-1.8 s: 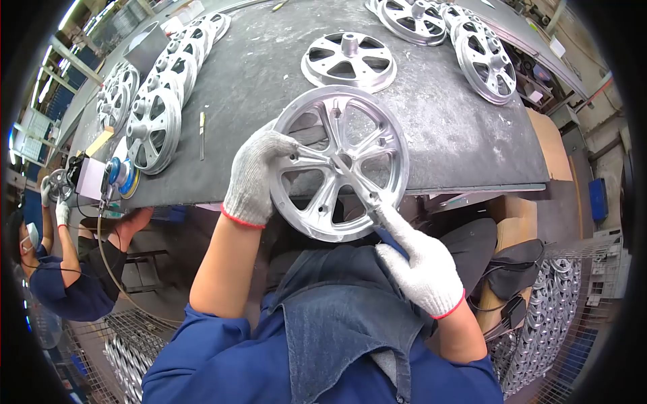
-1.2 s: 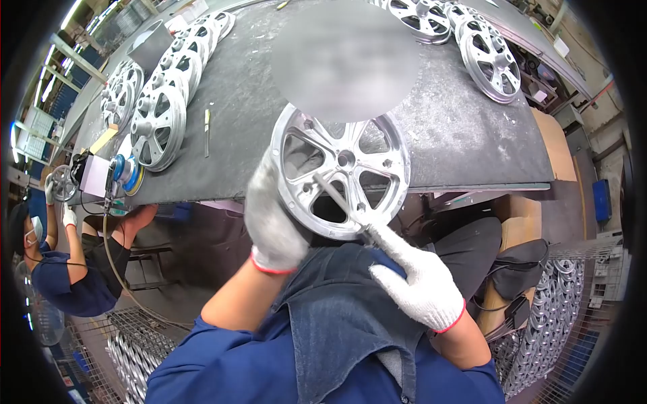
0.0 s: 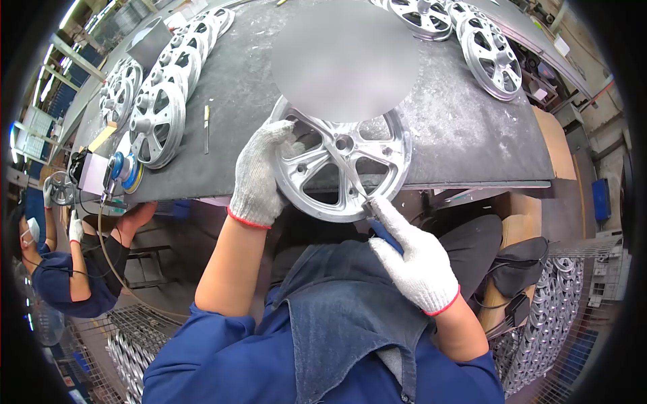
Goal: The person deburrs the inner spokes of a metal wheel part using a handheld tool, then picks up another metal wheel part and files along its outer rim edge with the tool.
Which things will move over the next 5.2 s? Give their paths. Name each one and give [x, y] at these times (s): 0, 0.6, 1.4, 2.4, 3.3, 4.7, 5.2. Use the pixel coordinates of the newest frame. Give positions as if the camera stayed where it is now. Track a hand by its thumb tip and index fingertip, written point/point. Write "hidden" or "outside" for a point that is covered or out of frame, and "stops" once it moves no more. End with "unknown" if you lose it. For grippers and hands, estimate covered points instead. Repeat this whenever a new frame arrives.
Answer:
silver five-spoke metal wheel: [343, 144] [341, 146] [324, 130] [335, 130] [337, 132] [335, 141] [335, 148]
blue-handled pneumatic file: [372, 214] [358, 238] [379, 231] [385, 224] [394, 214] [380, 206] [386, 203]
left hand: [282, 124]/[295, 119] [279, 159]/[297, 136] [246, 99]/[271, 97] [314, 178]/[288, 138] [282, 145]/[289, 115] [273, 129]/[293, 118] [282, 113]/[299, 105]
right hand: [372, 245]/[374, 198] [365, 280]/[359, 224] [379, 273]/[383, 210] [389, 260]/[393, 215] [391, 238]/[400, 197] [381, 236]/[388, 186] [388, 231]/[391, 182]

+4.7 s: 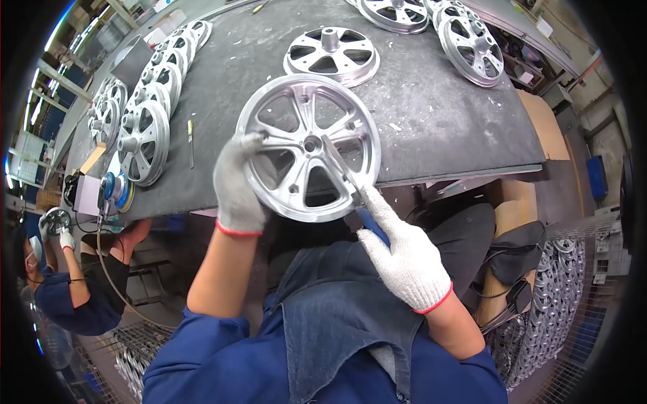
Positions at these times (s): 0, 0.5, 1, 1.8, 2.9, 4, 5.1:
silver five-spoke metal wheel: [311, 145] [311, 153] [309, 166] [309, 169] [315, 163] [320, 157] [323, 154]
blue-handled pneumatic file: [362, 206] [367, 202] [366, 212] [353, 218] [362, 202] [407, 175] [375, 207]
left hand: [249, 139]/[269, 126] [255, 123]/[273, 113] [237, 147]/[254, 121] [252, 165]/[267, 139] [261, 172]/[269, 135] [276, 113]/[294, 102] [274, 131]/[300, 99]
right hand: [366, 235]/[369, 185] [372, 230]/[371, 181] [363, 253]/[369, 190] [359, 245]/[349, 201] [364, 229]/[359, 176] [416, 198]/[409, 155] [377, 240]/[377, 183]

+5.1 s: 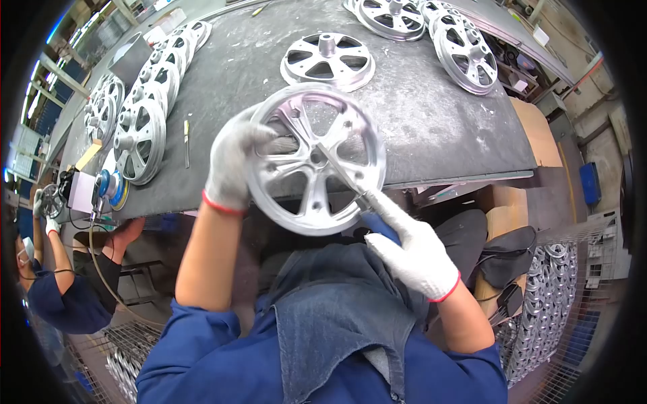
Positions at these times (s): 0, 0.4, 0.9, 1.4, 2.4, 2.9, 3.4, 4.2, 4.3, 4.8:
silver five-spoke metal wheel: [317, 158] [318, 156] [320, 152] [317, 153] [321, 139] [317, 145] [315, 146] [312, 155] [315, 151] [309, 123]
blue-handled pneumatic file: [367, 210] [371, 194] [347, 218] [342, 231] [355, 244] [347, 217] [345, 228] [332, 238] [340, 229] [352, 227]
left hand: [271, 133]/[297, 103] [269, 112]/[295, 112] [256, 135]/[280, 130] [258, 172]/[277, 146] [263, 156]/[279, 131] [262, 134]/[274, 110] [266, 156]/[269, 131] [260, 130]/[279, 123] [262, 131]/[277, 121] [256, 132]/[275, 121]
right hand: [369, 242]/[369, 187] [370, 221]/[370, 176] [348, 247]/[346, 202] [347, 260]/[344, 213] [392, 259]/[350, 229] [349, 245]/[348, 197] [354, 255]/[347, 209] [344, 268]/[329, 227] [350, 259]/[337, 216] [360, 264]/[353, 213]

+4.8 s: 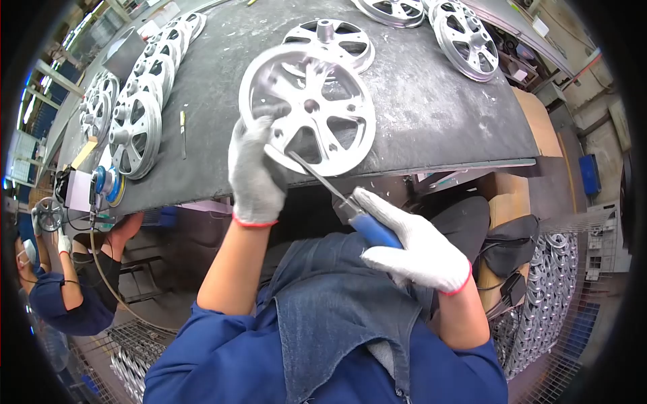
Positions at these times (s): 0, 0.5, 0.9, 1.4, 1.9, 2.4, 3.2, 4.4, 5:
silver five-spoke metal wheel: [309, 107] [300, 121] [323, 115] [320, 128] [335, 132] [307, 143] [308, 142] [314, 137] [315, 125]
blue-handled pneumatic file: [356, 214] [367, 210] [388, 179] [396, 186] [397, 197] [399, 180] [381, 195] [358, 195] [404, 179]
left hand: [254, 117]/[274, 106] [251, 136]/[270, 102] [284, 156]/[276, 124] [269, 119]/[286, 99] [295, 166]/[301, 109] [230, 104]/[257, 110] [240, 135]/[251, 134] [258, 103]/[267, 99] [268, 92]/[286, 78]
right hand: [365, 253]/[356, 200] [371, 244]/[373, 195] [383, 214]/[393, 162] [393, 219]/[399, 171] [401, 226]/[405, 181] [400, 216]/[406, 162] [384, 224]/[387, 175] [359, 224]/[362, 174] [399, 215]/[407, 165]

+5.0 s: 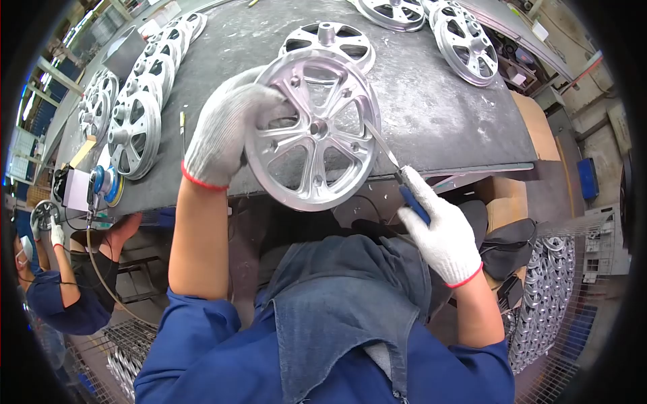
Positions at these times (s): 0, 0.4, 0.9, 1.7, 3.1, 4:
silver five-spoke metal wheel: [316, 129] [332, 123] [317, 136] [313, 141] [314, 146] [314, 156]
blue-handled pneumatic file: [403, 184] [400, 192] [393, 182] [383, 178] [345, 216] [345, 234]
left hand: [270, 96]/[288, 82] [296, 82]/[311, 79] [258, 126]/[270, 88] [238, 109]/[261, 94] [260, 147]/[271, 117] [255, 129]/[271, 121]
right hand: [398, 219]/[407, 170] [400, 222]/[403, 182] [394, 209]/[400, 166] [377, 217]/[388, 162] [350, 246]/[345, 199] [353, 265]/[342, 216]

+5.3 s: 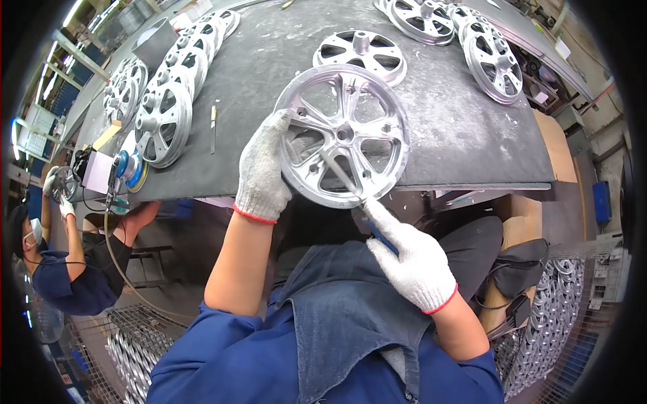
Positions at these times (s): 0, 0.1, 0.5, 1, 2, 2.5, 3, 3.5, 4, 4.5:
silver five-spoke metal wheel: [344, 135] [342, 135] [336, 144] [335, 146] [330, 152] [324, 154] [318, 149] [327, 166] [327, 160] [344, 143]
blue-handled pneumatic file: [367, 218] [361, 231] [399, 231] [421, 229] [425, 198] [442, 194] [441, 195] [378, 210] [355, 212] [405, 182]
left hand: [278, 116]/[298, 111] [275, 115]/[298, 112] [272, 157]/[290, 140] [279, 160]/[293, 146] [277, 182]/[289, 161] [261, 175]/[287, 167] [255, 179]/[282, 171] [271, 175]/[282, 151] [287, 190]/[298, 171] [320, 189]/[314, 148]
right hand: [372, 244]/[370, 200] [365, 256]/[358, 210] [402, 276]/[401, 216] [426, 266]/[419, 217] [421, 239]/[431, 185] [435, 222]/[448, 187] [433, 223]/[450, 187] [374, 245]/[383, 188] [366, 243]/[364, 184] [395, 223]/[410, 169]

